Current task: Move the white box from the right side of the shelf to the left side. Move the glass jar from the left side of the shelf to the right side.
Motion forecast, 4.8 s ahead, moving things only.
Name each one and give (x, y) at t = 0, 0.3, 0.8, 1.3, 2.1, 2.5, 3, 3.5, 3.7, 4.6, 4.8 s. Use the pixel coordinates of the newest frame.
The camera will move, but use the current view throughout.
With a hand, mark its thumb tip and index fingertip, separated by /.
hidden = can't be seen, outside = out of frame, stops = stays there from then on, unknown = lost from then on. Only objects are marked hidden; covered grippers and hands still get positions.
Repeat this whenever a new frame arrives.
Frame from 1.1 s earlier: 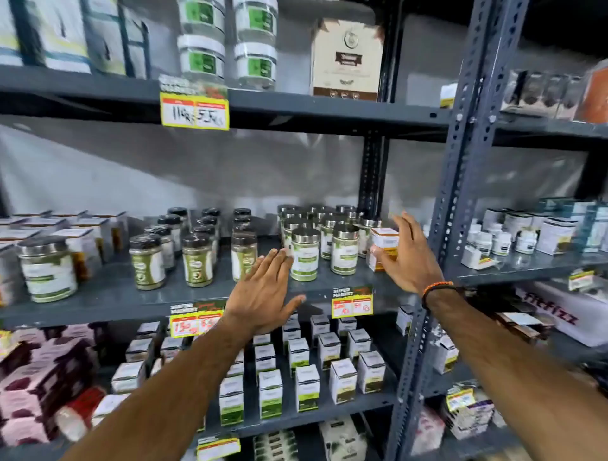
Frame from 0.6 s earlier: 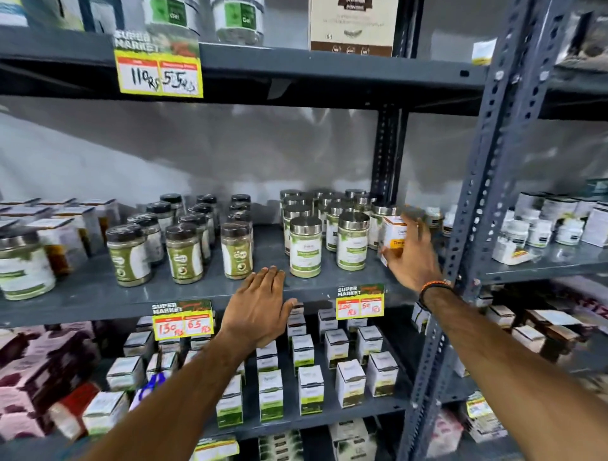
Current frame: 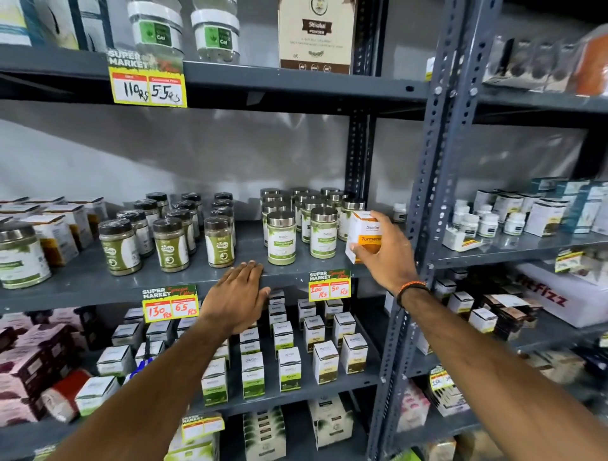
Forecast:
white and orange turmeric box: (364, 237) (306, 249) (63, 277) (57, 258) (62, 256) stops
glass jar with steel lid and white-green label: (19, 257) (19, 257) (19, 257) (19, 257) (19, 257) (1, 253) outside (260, 256) (343, 250) (370, 236) (368, 234)
left hand: (266, 286)/(258, 263) (205, 292)/(197, 266) outside outside outside outside outside (133, 299)/(126, 258) (241, 286)/(227, 253) (267, 275)/(258, 256) (266, 276)/(258, 258)
right hand: (353, 247)/(373, 214) (291, 260)/(312, 220) (27, 293)/(67, 245) (23, 272)/(57, 230) outside/(13, 198) outside/(10, 224) outside (236, 237)/(267, 215) (322, 236)/(346, 215) (353, 245)/(383, 229) (353, 260)/(367, 247)

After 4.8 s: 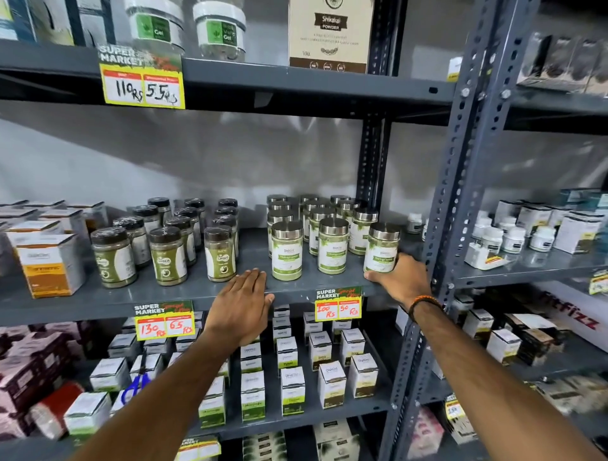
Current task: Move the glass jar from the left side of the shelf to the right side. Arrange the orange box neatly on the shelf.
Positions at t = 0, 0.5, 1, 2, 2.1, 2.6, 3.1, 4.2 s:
white and orange turmeric box: (50, 265) (50, 265) (50, 265) (50, 265) (50, 265) (50, 265) (54, 264) (9, 267)
left hand: (269, 294)/(260, 272) (269, 293)/(261, 271) (268, 294)/(261, 272) (8, 344)/(9, 307) outside outside outside outside
right hand: (364, 277)/(380, 263) (361, 272)/(383, 263) (361, 270)/(381, 262) (171, 292)/(190, 263) (109, 302)/(130, 272) (22, 294)/(72, 268) (26, 287)/(66, 265) outside/(14, 286)

